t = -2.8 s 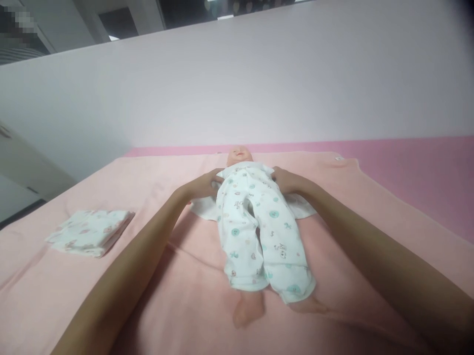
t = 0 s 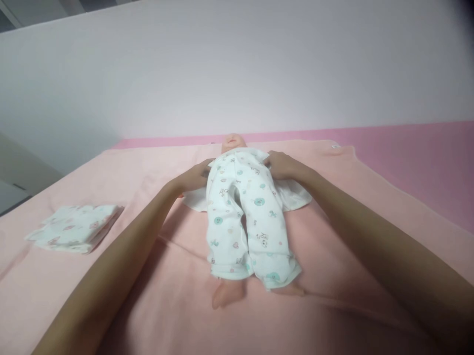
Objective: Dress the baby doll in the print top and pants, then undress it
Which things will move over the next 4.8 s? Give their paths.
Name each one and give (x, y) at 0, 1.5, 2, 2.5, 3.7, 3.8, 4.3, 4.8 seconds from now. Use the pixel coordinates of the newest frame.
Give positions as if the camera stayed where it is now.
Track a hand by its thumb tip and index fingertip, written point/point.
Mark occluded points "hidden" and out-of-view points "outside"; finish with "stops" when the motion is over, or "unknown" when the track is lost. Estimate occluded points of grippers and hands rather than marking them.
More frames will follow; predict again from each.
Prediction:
white print baby pants: (246, 209) (247, 213) (249, 209) (246, 218) (239, 238) (237, 242) (245, 232) (246, 218)
left hand: (218, 182)/(222, 161) (216, 162)/(214, 168) (220, 156)/(216, 163) (201, 198)/(203, 193) (188, 336)/outside (186, 340)/outside (240, 343)/(260, 333) (262, 304)/(261, 300)
right hand: (267, 177)/(265, 176) (256, 152)/(258, 162) (255, 152)/(257, 157) (259, 191)/(253, 186) (254, 325)/(253, 329) (258, 344)/(256, 343) (328, 318)/(306, 293) (305, 278)/(296, 271)

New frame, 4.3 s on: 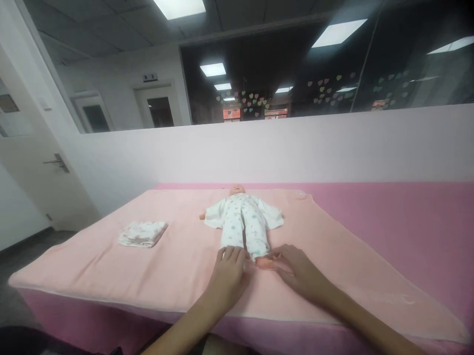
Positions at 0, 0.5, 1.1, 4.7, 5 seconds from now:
white print baby pants: (244, 225) (245, 225) (245, 226) (247, 237) (247, 237)
left hand: (240, 274)/(249, 265) (251, 261)/(251, 260) (251, 269)/(250, 270) (230, 207)/(231, 210) (230, 208)/(231, 214)
right hand: (281, 266)/(273, 258) (275, 257)/(271, 255) (280, 267)/(281, 267) (253, 209)/(252, 211) (252, 208)/(251, 210)

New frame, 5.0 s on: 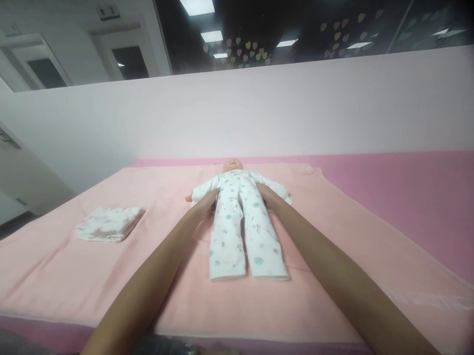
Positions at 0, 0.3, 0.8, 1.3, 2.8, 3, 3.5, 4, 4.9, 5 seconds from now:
white print baby pants: (242, 222) (243, 220) (242, 217) (242, 217) (237, 217) (237, 217) (237, 217) (232, 216) stops
left hand: (221, 188)/(223, 195) (222, 185)/(227, 193) (218, 183)/(226, 193) (215, 183)/(230, 191) (225, 183)/(237, 190) (224, 184)/(236, 190) (226, 186)/(232, 189) (199, 206)/(191, 205) (201, 181)/(198, 189) (225, 179)/(221, 183)
right hand: (249, 188)/(248, 190) (249, 185)/(249, 190) (248, 184)/(246, 187) (245, 182)/(242, 188) (246, 176)/(242, 184) (246, 177)/(241, 184) (246, 179)/(241, 187) (281, 199)/(288, 195) (266, 176)/(272, 181) (242, 188)/(247, 188)

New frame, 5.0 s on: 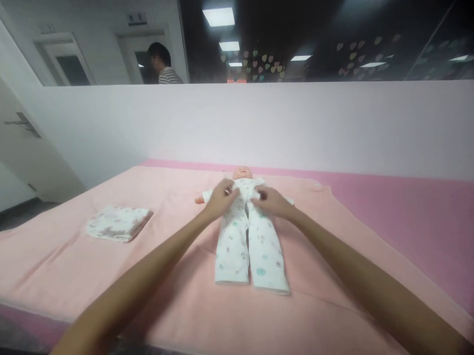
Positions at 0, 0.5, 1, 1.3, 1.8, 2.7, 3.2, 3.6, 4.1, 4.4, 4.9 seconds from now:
white print baby pants: (249, 239) (249, 239) (249, 239) (249, 239) (249, 239) (250, 247) (254, 254) (253, 257) (256, 251) (256, 255) (250, 253)
left hand: (237, 190)/(233, 193) (226, 220)/(223, 211) (224, 219)/(220, 225) (220, 220)/(211, 227) (218, 227)/(211, 236) (214, 294)/(208, 300) (213, 289)/(209, 297) (226, 301)/(218, 294) (253, 287)/(255, 287) (258, 289)/(255, 285) (238, 260)/(240, 261)
right hand: (253, 200)/(258, 201) (276, 219)/(276, 213) (266, 220)/(270, 224) (272, 224)/(283, 232) (278, 227)/(286, 234) (254, 286)/(259, 292) (253, 288)/(257, 294) (280, 293)/(286, 290) (298, 294)/(303, 302) (289, 285)/(293, 279) (257, 269)/(258, 267)

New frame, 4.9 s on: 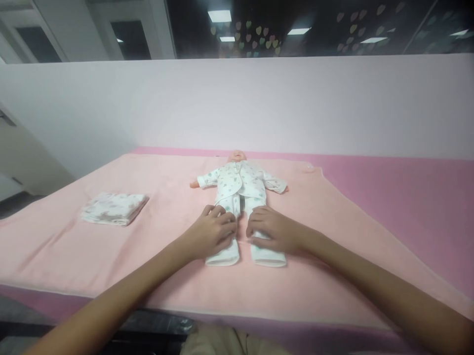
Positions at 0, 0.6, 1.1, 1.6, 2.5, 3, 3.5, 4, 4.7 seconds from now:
left hand: (233, 235)/(234, 236) (232, 227)/(234, 226) (237, 214)/(232, 219) (237, 218)/(233, 222) (243, 222)/(243, 215) (226, 238)/(215, 240) (220, 261)/(207, 274) (233, 184)/(226, 193) (245, 192)/(235, 191)
right hand: (249, 241)/(251, 240) (256, 234)/(257, 235) (250, 212)/(249, 212) (252, 215)/(251, 213) (248, 222)/(243, 212) (274, 232)/(272, 232) (276, 256)/(285, 265) (253, 206)/(259, 202) (249, 189)/(256, 195)

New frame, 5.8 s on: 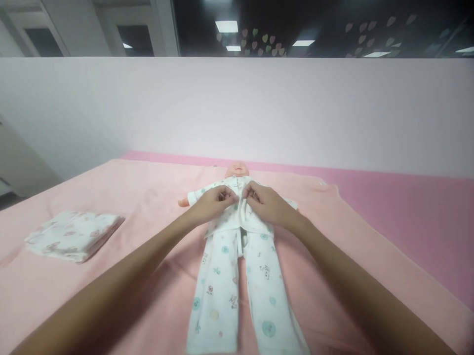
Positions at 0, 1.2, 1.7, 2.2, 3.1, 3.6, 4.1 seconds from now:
left hand: (239, 201)/(234, 203) (239, 204)/(238, 206) (241, 202)/(239, 205) (245, 201)/(237, 206) (242, 203)/(236, 201) (241, 187)/(231, 193) (239, 191)/(236, 191)
right hand: (251, 200)/(247, 201) (246, 204)/(246, 199) (246, 203)/(245, 200) (244, 204)/(244, 199) (242, 203)/(248, 203) (242, 184)/(252, 192) (243, 185)/(249, 191)

